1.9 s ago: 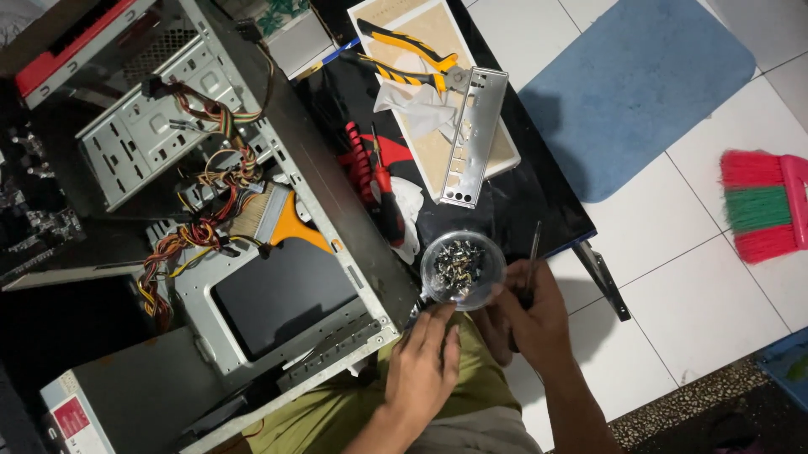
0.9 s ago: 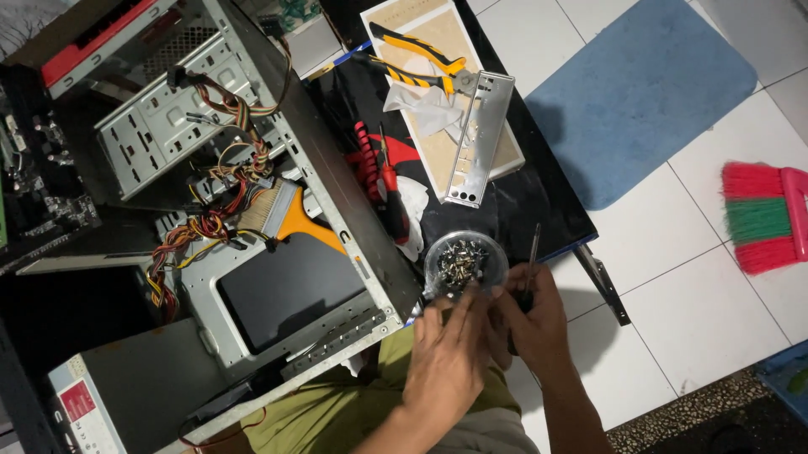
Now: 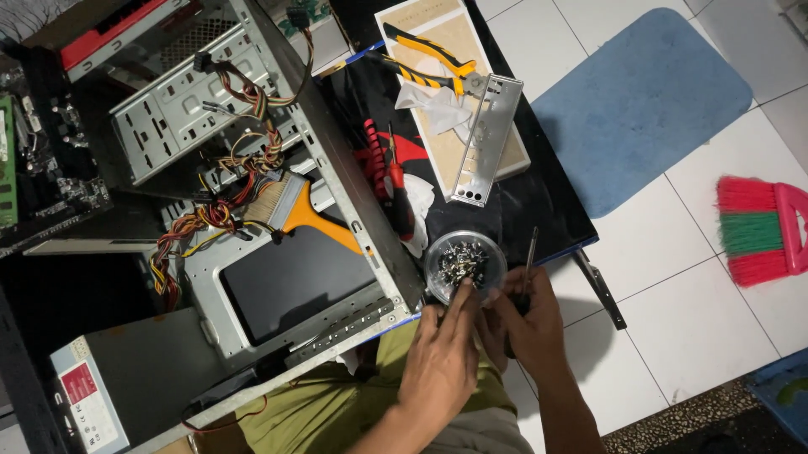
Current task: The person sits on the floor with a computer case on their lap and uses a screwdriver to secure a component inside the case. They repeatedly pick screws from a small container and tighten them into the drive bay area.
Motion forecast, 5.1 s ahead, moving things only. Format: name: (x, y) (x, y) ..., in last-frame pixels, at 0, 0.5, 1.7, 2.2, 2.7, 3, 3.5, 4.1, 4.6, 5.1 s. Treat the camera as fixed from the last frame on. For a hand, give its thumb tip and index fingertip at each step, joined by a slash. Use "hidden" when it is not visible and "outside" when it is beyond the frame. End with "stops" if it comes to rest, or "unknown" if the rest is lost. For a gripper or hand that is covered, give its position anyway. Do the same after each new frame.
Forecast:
black-handled screwdriver: (523, 291) (524, 291) (523, 291) (524, 291) (526, 293) (528, 294) (544, 325) (542, 336) (544, 347) (445, 348)
small metal screw: hidden hidden hidden hidden hidden (497, 284) (506, 314) (503, 331) hidden hidden
left hand: (464, 348)/(473, 295) (464, 355)/(467, 306) (484, 289)/(477, 287) (476, 292)/(477, 286) (477, 283)/(486, 275) (493, 284)/(496, 280) (500, 310)/(502, 310) (501, 335)/(500, 337) (486, 295)/(492, 276) outside/(342, 447)
right hand: (494, 293)/(505, 283) (494, 292)/(506, 282) (497, 289)/(503, 282) (496, 290)/(504, 285) (497, 291)/(507, 284) (499, 290)/(508, 282) (514, 318)/(511, 299) (515, 329)/(516, 332) (577, 302)/(562, 306) (413, 358)/(424, 374)

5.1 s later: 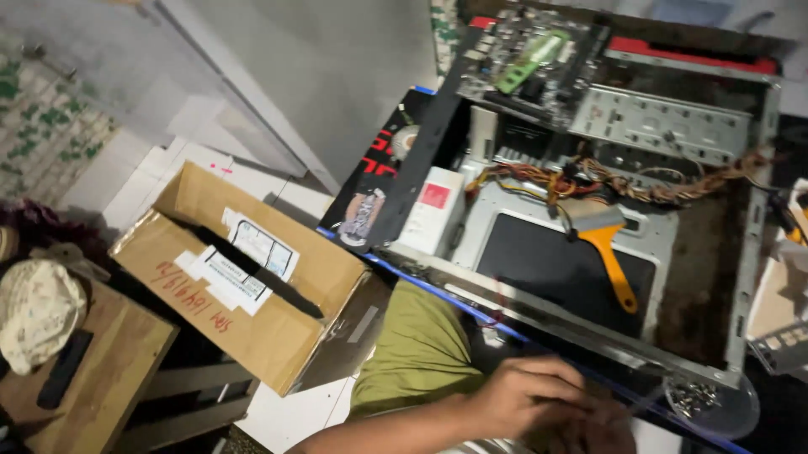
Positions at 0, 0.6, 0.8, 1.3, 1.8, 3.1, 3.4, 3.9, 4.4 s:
black-handled screwdriver: (621, 422) (459, 421) (442, 415) (404, 392) (393, 376) (367, 334) (357, 334) (362, 331) (354, 329)
small metal screw: hidden (370, 331) (363, 329) (371, 316) (377, 294) (375, 259) (368, 256) stops
left hand: (578, 409)/(591, 402) (383, 335)/(368, 336) (371, 334)/(368, 316) (375, 318)/(374, 308) (383, 298)/(378, 290) (342, 298)/(341, 303) (325, 368)/(353, 369) (367, 386)/(352, 391) (355, 363)/(355, 368)
right hand: (582, 401)/(572, 420) (455, 449)/(449, 416) (440, 440)/(432, 399) (401, 405)/(389, 375) (388, 384)/(381, 358) (366, 341)/(361, 329) (360, 340)/(350, 321) (349, 349)/(348, 323) (339, 344)/(337, 318)

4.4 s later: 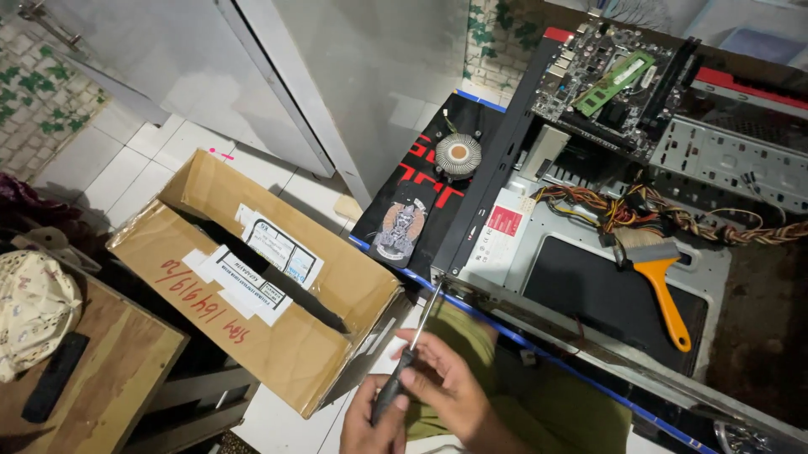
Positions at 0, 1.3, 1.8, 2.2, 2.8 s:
left hand: (406, 392)/(404, 396) (390, 371)/(394, 375) (390, 376)/(389, 370) (396, 376)/(379, 368) (383, 369)/(392, 378)
right hand: (400, 376)/(393, 343) (394, 359)/(395, 348) stops

